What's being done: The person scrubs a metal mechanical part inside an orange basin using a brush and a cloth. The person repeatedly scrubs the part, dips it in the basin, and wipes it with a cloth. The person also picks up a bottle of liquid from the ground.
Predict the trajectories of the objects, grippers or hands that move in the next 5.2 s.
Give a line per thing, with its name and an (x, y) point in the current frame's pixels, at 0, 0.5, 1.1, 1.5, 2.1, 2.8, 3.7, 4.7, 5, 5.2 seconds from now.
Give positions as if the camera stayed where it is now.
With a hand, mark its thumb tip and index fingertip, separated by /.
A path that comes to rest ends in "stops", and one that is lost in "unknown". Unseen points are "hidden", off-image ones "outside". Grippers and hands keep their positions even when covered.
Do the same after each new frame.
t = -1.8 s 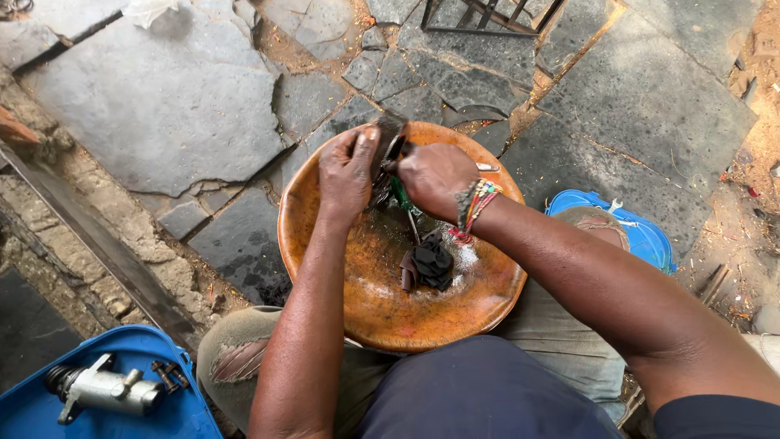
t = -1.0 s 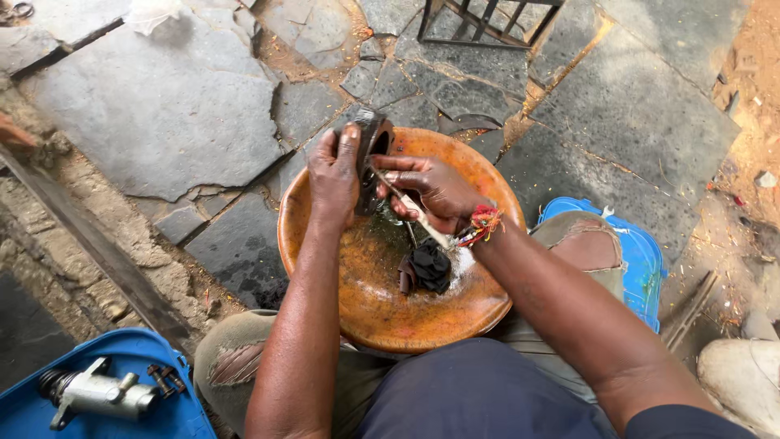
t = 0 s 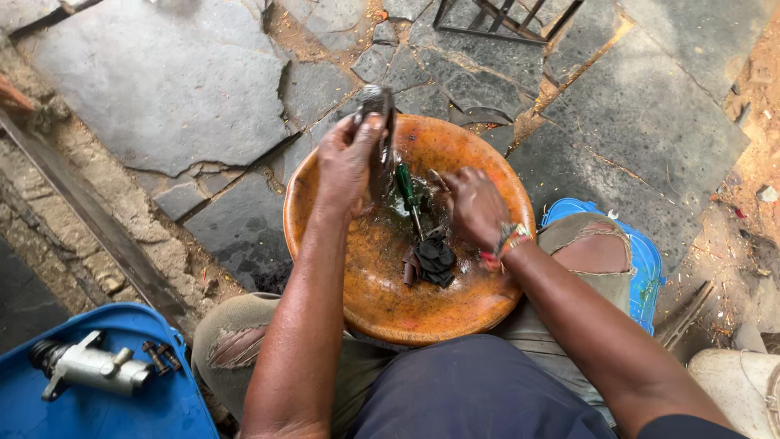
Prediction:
dark metal housing plate: (378, 134) (388, 135) (391, 139) (392, 130) (387, 134) (395, 132) (394, 135) (391, 139) (382, 139) (380, 140)
white toothbrush: (439, 182) (454, 219) stops
black cloth: (435, 260) (434, 196) (398, 188) (396, 171) (398, 170) (406, 162) (415, 148) (404, 156) (394, 166) (411, 157)
left hand: (374, 119)/(380, 121) (370, 116)/(384, 122) (401, 142)/(389, 133) (397, 133)/(389, 119) (394, 117)/(376, 93) (393, 125)/(384, 101) (397, 131)/(382, 107) (380, 130)/(375, 109) (365, 130)/(363, 113) (360, 126)/(361, 108)
right hand: (447, 195)/(440, 177) (443, 210)/(443, 180) (387, 198)/(383, 177) (383, 186)/(384, 170) (391, 168)/(391, 178) (397, 170)/(393, 154) (404, 142)/(400, 130) (394, 162)/(396, 167) (379, 174)/(371, 177) (411, 158)/(402, 160)

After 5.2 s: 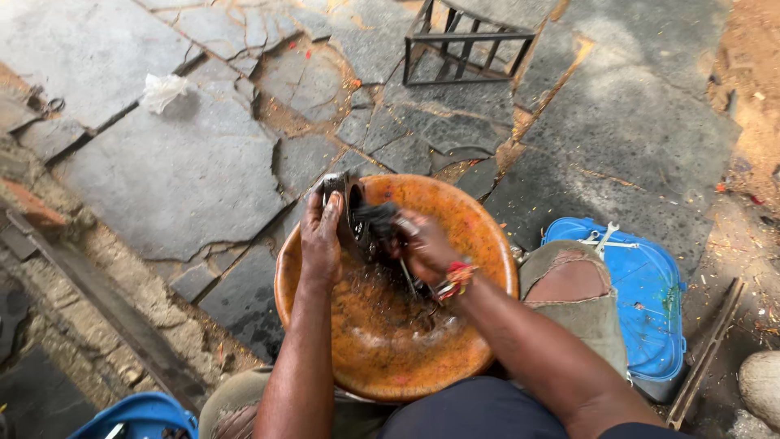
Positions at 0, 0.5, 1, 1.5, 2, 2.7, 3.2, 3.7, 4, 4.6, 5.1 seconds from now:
dark metal housing plate: (347, 213) (355, 214) (350, 213) (328, 231) (323, 255) (340, 269) (343, 277) stops
black cloth: (378, 223) (367, 235) (385, 239) (413, 245) stops
orange basin: (396, 288) (396, 288) (396, 288) (396, 288) (381, 259) (387, 262) (383, 263) (380, 270) (372, 281) (371, 259) (325, 294)
left hand: (335, 198)/(335, 181) (353, 204)/(354, 187) (341, 195)/(334, 184) (313, 218)/(297, 208) (292, 259)/(268, 253) (315, 296)/(279, 267) (294, 291)/(276, 268) (305, 277)/(288, 261) (307, 268)/(299, 255) (332, 261)/(324, 241) (243, 315)/(236, 304)
right hand: (390, 215)/(384, 217) (360, 245)/(344, 237) (400, 248)/(388, 232) (460, 218)/(466, 182) (452, 195)/(460, 179) (445, 198)/(454, 175) (442, 200)/(450, 179) (439, 201)/(444, 183) (422, 208)/(421, 192) (522, 160)/(518, 143) (494, 263)/(490, 259)

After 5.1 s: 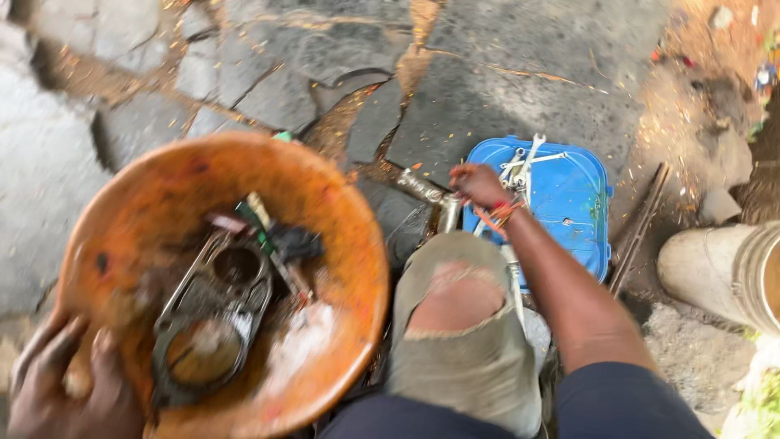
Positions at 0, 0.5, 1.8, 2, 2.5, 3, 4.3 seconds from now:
orange basin: (222, 290) (209, 300) (184, 311) (180, 313) (183, 308) (186, 308) (318, 349)
small capped bottle of yellowish liquid: (450, 215) (450, 216) (455, 191) (457, 200) (471, 78) (445, 116) hidden
clear glass bottle: (419, 187) (419, 187) (419, 187) (419, 187) (419, 187) (419, 187) (504, 219)
right hand: (452, 181)/(449, 175) (430, 200)/(437, 177) (452, 220)/(457, 196) (461, 225)/(460, 214) (459, 127)/(475, 101) (438, 142)/(453, 124) (521, 227)/(529, 223)

